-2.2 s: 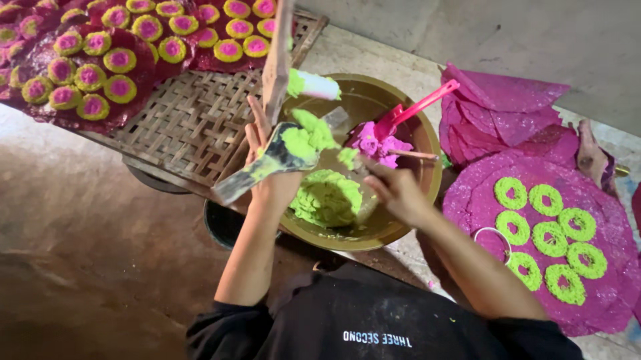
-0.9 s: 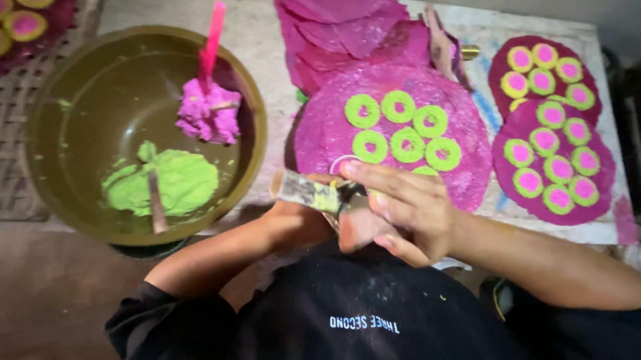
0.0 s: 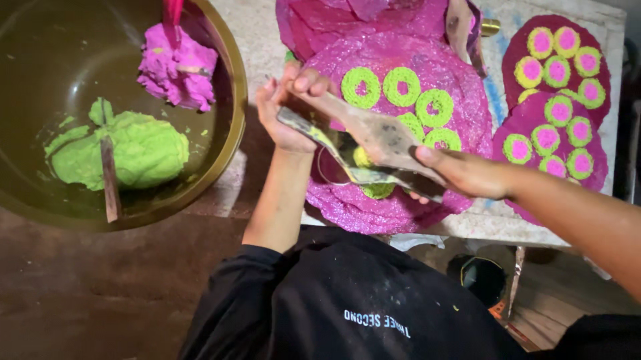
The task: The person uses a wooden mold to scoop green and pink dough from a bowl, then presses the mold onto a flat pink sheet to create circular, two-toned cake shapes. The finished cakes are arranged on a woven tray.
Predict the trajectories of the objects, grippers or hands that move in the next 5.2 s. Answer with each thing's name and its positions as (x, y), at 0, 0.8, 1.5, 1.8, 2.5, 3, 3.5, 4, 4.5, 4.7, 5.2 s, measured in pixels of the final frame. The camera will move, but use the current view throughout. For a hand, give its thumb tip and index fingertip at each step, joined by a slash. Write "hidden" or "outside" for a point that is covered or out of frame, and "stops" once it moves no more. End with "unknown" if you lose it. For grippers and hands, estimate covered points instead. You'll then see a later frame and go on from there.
wooden press with brass tube and green dough: (367, 148) (345, 135) (484, 137) (484, 167) (485, 174) (359, 17) (293, 16) stops
wooden press with brass tube and pink dough: (463, 28) (463, 28) (463, 28) (463, 28) (463, 28) (463, 28) (459, 45) (480, 40) (369, 146) stops
thin white ring mold: (338, 165) (338, 165) (341, 156) (338, 159) (341, 163) (291, 199) (251, 196) (259, 195) (244, 193) (238, 192) (238, 192)
left hand: (266, 83)/(289, 82) (252, 68)/(270, 77) (342, 183)/(337, 119) (351, 184)/(368, 160) (347, 187)/(343, 133) (294, 225)/(290, 171) (267, 216)/(240, 173) (292, 192)/(293, 168) (284, 41)/(340, 40) (297, 66)/(321, 85) (299, 73)/(317, 93)
right hand: (420, 151)/(408, 190) (383, 150)/(385, 172) (542, 182)/(472, 181) (516, 215)/(445, 201) (508, 226)/(445, 202) (353, 65)/(358, 61) (412, 14)/outside (486, 52)/(507, 49) (418, 166)/(404, 196) (412, 159)/(402, 192) (397, 161)/(396, 187)

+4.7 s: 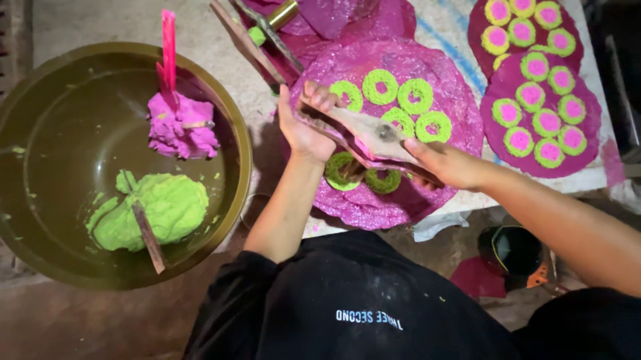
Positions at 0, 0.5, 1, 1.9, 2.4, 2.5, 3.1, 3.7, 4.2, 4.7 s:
wooden press with brass tube and pink dough: (375, 140) (372, 140) (388, 116) (377, 71) (372, 59) (373, 66) (455, 73) (510, 167) (482, 199) (282, 212)
left hand: (282, 86)/(307, 97) (285, 91)/(306, 104) (306, 56)/(324, 71) (296, 17)/(315, 36) (290, 3)/(312, 16) (290, 22)/(322, 22) (353, 109)/(359, 89) (463, 210)/(502, 180) (456, 245)/(488, 213) (256, 213)/(210, 90)
right hand: (412, 140)/(412, 174) (397, 146)/(405, 170) (418, 124)/(414, 138) (401, 89)/(400, 96) (394, 75)/(396, 91) (397, 80)/(399, 101) (468, 107)/(438, 126) (456, 185)/(450, 228) (436, 199)/(433, 241) (369, 159)/(353, 188)

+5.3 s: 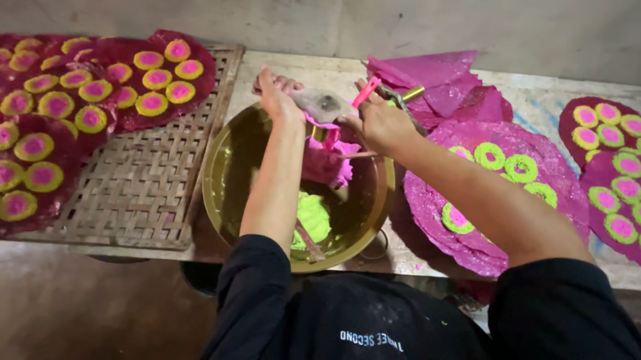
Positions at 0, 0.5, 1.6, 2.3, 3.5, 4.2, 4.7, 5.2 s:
wooden press with brass tube and pink dough: (324, 106) (315, 115) (317, 235) (367, 221) (266, 141) (221, 140) (218, 136) (281, 174)
wooden spatula for pink dough: (358, 155) (358, 155) (358, 155) (358, 155) (358, 155) (328, 154) (337, 183) (340, 163)
left hand: (261, 66)/(271, 82) (260, 116)/(252, 117) (272, 220)/(288, 221) (344, 255)/(354, 244) (277, 175)/(279, 166) (246, 151)/(227, 131) (242, 149)/(225, 131) (278, 170)/(273, 150)
right hand: (344, 120)/(363, 105) (337, 131)/(351, 131) (436, 296)/(448, 281) (445, 246)/(465, 248) (386, 177)/(376, 147) (339, 172)/(339, 165) (348, 190)/(341, 177) (355, 166)/(355, 166)

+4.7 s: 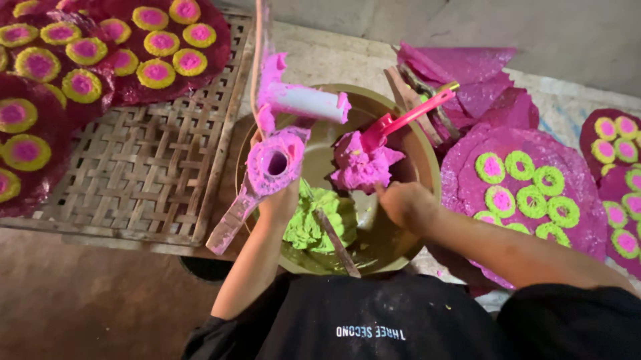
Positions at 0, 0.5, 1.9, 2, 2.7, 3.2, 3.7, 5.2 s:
wooden press with brass tube and pink dough: (272, 135) (337, 183) (310, 168) (312, 173) (330, 172) (306, 137) (319, 126) (363, 112)
wooden spatula for pink dough: (379, 187) (415, 182) (391, 208) (401, 203) (366, 204) (363, 179) (362, 179) (395, 142)
left hand: (298, 152)/(280, 130) (335, 179)/(330, 154) (321, 180)/(309, 160) (322, 186)/(311, 160) (339, 205)/(327, 156) (304, 143)/(287, 118) (317, 132)/(297, 100) (377, 165)/(374, 145)
right hand: (392, 196)/(383, 181) (438, 190)/(430, 185) (445, 234)/(423, 213) (470, 229)/(443, 204) (405, 219)/(398, 201) (382, 209)/(370, 171) (376, 197)/(372, 171) (401, 154)/(401, 139)

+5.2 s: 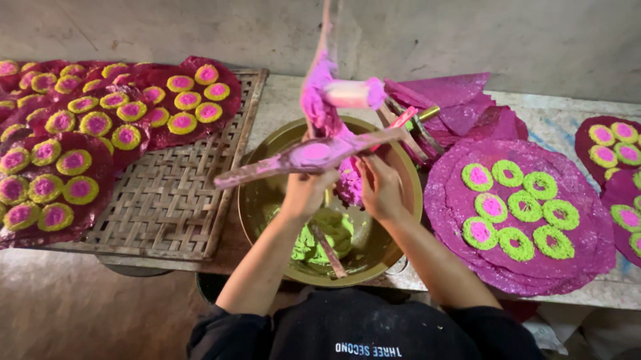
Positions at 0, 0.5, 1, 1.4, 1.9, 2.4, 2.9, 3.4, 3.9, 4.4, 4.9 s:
wooden press with brass tube and pink dough: (319, 130) (280, 127) (390, 173) (509, 253) (588, 245) outside (592, 202) (530, 184) (510, 179) (552, 203) (551, 213)
wooden spatula for pink dough: (351, 152) (338, 158) (367, 165) (391, 171) stops
round pink sheet with green dough rings: (520, 215) (520, 215) (520, 215) (520, 215) (520, 215) (502, 197) (504, 208) (512, 189) stops
left hand: (337, 173)/(334, 157) (298, 160)/(294, 138) (355, 224)/(371, 210) (496, 270)/(489, 255) (587, 269)/(581, 250) (459, 250)/(440, 227) (431, 175)/(415, 151) (463, 133)/(478, 132) (442, 133)/(453, 133) (484, 149)/(497, 147) (481, 156)/(496, 161)
right hand: (358, 163)/(357, 150) (349, 168)/(346, 152) (417, 165)/(415, 109) (610, 276)/(628, 250) outside/(613, 241) (632, 275)/(632, 254) outside/(581, 236) (567, 194)/(540, 226) (542, 190)/(534, 227) (600, 216)/(568, 253) (586, 233)/(581, 271)

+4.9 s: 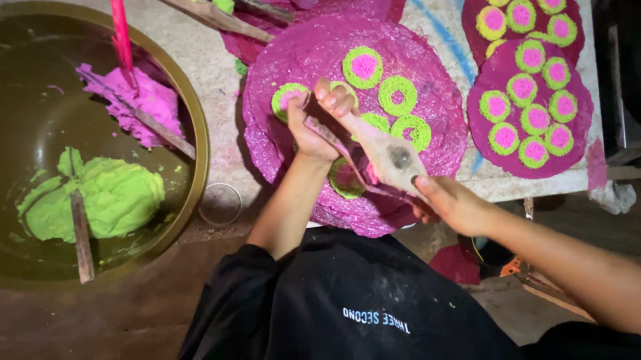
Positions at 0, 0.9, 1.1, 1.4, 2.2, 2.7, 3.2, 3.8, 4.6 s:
wooden press with brass tube and pink dough: (386, 160) (431, 165) (428, 152) (424, 127) (402, 115) (434, 110) (434, 92) (429, 78) (509, 76)
left hand: (301, 92)/(319, 99) (368, 87)/(379, 97) (365, 78)/(377, 87) (351, 44)/(366, 52) (336, 23)/(349, 36) (370, 34)/(382, 51) (366, 3)/(389, 17) (360, 2)/(376, 22) (403, 102)/(415, 78)
right hand: (421, 178)/(418, 213) (464, 183)/(453, 211) (458, 175)/(454, 202) (463, 147)/(439, 181) (433, 129)/(427, 162) (464, 129)/(461, 152) (467, 108)/(456, 144) (457, 92)/(455, 117) (525, 113)/(491, 134)

